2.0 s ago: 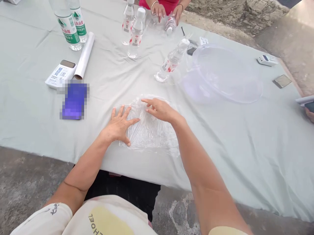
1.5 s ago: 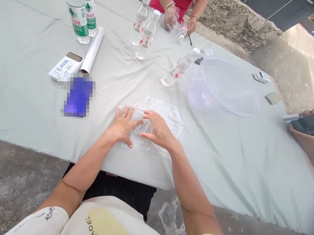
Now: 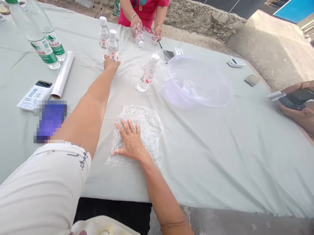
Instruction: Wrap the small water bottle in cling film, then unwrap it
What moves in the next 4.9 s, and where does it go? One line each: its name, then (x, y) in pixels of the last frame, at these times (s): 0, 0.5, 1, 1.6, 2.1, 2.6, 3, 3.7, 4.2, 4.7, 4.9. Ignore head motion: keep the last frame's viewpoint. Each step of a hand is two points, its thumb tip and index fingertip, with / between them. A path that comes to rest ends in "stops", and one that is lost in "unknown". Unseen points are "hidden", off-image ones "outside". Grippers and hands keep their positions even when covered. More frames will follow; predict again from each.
small water bottle with red and white label: (113, 51) (104, 75) (122, 130) (108, 126) (119, 130) (122, 142) (116, 136) (114, 135) (115, 133) (118, 132) (112, 133)
sheet of clear cling film: (138, 136) (138, 136) (138, 136) (138, 136) (138, 136) (138, 136) (138, 136) (136, 135) (134, 131) stops
left hand: (119, 63)/(110, 57) (108, 76)/(108, 81) (120, 133)/(126, 134) (106, 131)/(115, 128) (111, 132)/(118, 127) (106, 127)/(112, 118) (106, 128)/(112, 117) (106, 138)/(94, 142) (101, 149)/(93, 144) stops

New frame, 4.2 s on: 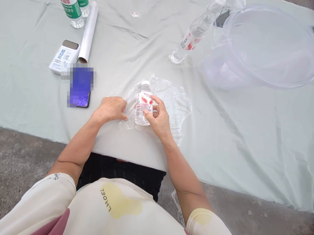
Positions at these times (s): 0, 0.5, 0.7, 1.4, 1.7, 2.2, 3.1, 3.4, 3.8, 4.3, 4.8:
small water bottle with red and white label: (144, 104) (147, 104) (140, 104) (140, 102) (140, 102) (142, 101) (142, 105) (144, 103) (146, 103) (154, 102) (185, 105)
sheet of clear cling film: (158, 108) (156, 110) (157, 109) (156, 109) (158, 108) (158, 107) (163, 110) (159, 111) (160, 112) (163, 103) (181, 106)
left hand: (127, 119)/(120, 114) (126, 121)/(121, 114) (126, 120)/(121, 115) (129, 111)/(128, 115) (132, 111)/(129, 115) (143, 115)/(131, 113) (142, 123)/(139, 112) (143, 123)/(144, 117) (144, 124)/(149, 118) (172, 129)/(169, 120) unknown
right hand: (143, 110)/(150, 97) (151, 104)/(154, 95) (138, 109)/(145, 96) (178, 112)/(172, 115) (208, 112)/(201, 119) (189, 112)/(193, 111) (154, 98)/(144, 98) (149, 79)/(140, 80) (155, 86)/(150, 88) (156, 89)/(157, 86) (194, 101)/(186, 99)

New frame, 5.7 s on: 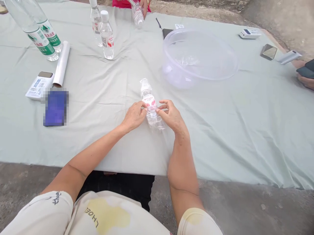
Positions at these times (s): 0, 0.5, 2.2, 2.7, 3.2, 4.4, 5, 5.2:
small water bottle with red and white label: (151, 106) (151, 104) (126, 47) stops
sheet of clear cling film: (151, 106) (151, 106) (124, 48) (127, 45) stops
sheet of clear cling film: hidden hidden hidden hidden hidden (123, 108) (137, 115) (135, 112)
left hand: (145, 109)/(147, 109) (150, 110)/(148, 105) (133, 106)/(133, 104) (135, 106)/(135, 103) (133, 105)/(141, 105) (116, 92)/(112, 93) (132, 109)/(126, 102) (121, 107)/(120, 109)
right hand: (154, 109)/(158, 104) (151, 107)/(156, 101) (119, 33)/(125, 34) unknown

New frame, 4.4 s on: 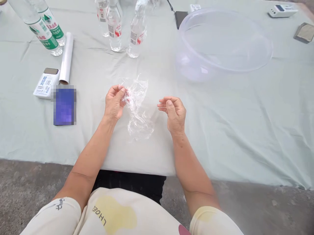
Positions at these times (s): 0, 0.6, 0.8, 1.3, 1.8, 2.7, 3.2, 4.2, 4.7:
sheet of clear cling film: (137, 108) (152, 114) (149, 111) (150, 113) (145, 117) (144, 115) (151, 120) (152, 116) (152, 116)
small water bottle with red and white label: (115, 27) (115, 27) (115, 27) (115, 27) (115, 27) (115, 27) (115, 27) (113, 24) (106, 41)
left hand: (127, 89)/(122, 90) (144, 106)/(137, 99) (131, 104)/(130, 106) (125, 104)/(122, 99) (130, 106)/(132, 104) (130, 130)/(137, 108) (127, 134)/(134, 105) (120, 36)/(104, 31) (111, 49)/(105, 51)
right hand: (166, 101)/(163, 99) (157, 105)/(157, 105) (162, 105)/(162, 104) (186, 99)/(184, 98) (150, 114)/(142, 102) (155, 134)/(154, 108) (162, 122)/(163, 118) (124, 124)/(125, 101) (124, 125)/(124, 99)

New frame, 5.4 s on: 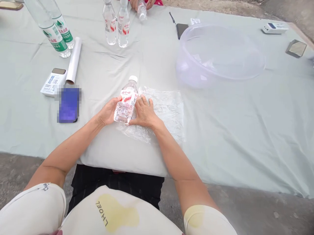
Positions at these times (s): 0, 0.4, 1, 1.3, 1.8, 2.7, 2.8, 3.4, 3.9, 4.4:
sheet of clear cling film: (153, 117) (153, 117) (146, 120) (144, 121) (142, 121) (135, 120) stops
small water bottle with red and white label: (126, 101) (130, 109) (123, 114) (121, 115) (120, 116) (122, 113) (122, 113) (117, 113) stops
left hand: (124, 97)/(132, 100) (131, 110)/(133, 111) (132, 112)/(125, 116) (134, 110)/(122, 115) (118, 121)/(120, 114) (107, 145)/(108, 145) (92, 127)/(90, 123) (79, 109)/(55, 95) (79, 108)/(64, 97) (78, 112)/(63, 101)
right hand: (125, 124)/(130, 97) (135, 107)/(130, 96) (128, 91)/(133, 93) (133, 86)/(134, 87) (122, 130)/(121, 107) (123, 132)/(124, 106) (124, 132)/(124, 106) (134, 118)/(138, 98) (133, 117)/(138, 99) (135, 117)/(137, 102)

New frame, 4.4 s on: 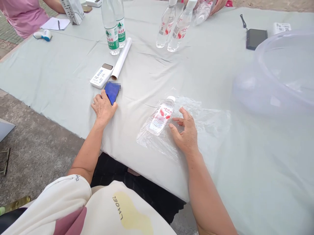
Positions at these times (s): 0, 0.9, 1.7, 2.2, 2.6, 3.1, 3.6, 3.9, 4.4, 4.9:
smartphone with purple-blue screen: (111, 94) (113, 88) (159, 103) (144, 93) (131, 103) (127, 104) (95, 69) (91, 67) (103, 73) (109, 74)
left hand: (114, 104)/(105, 92) (116, 102)/(109, 95) (159, 121)/(144, 103) unknown
right hand: (169, 125)/(178, 109) (172, 124)/(180, 108) (185, 114)/(170, 104) (159, 88)/(139, 92) (145, 95)/(131, 98) (143, 97)/(132, 99) (182, 123)/(183, 115) (193, 135)/(193, 132) (194, 137)/(192, 135) (207, 139)/(204, 136)

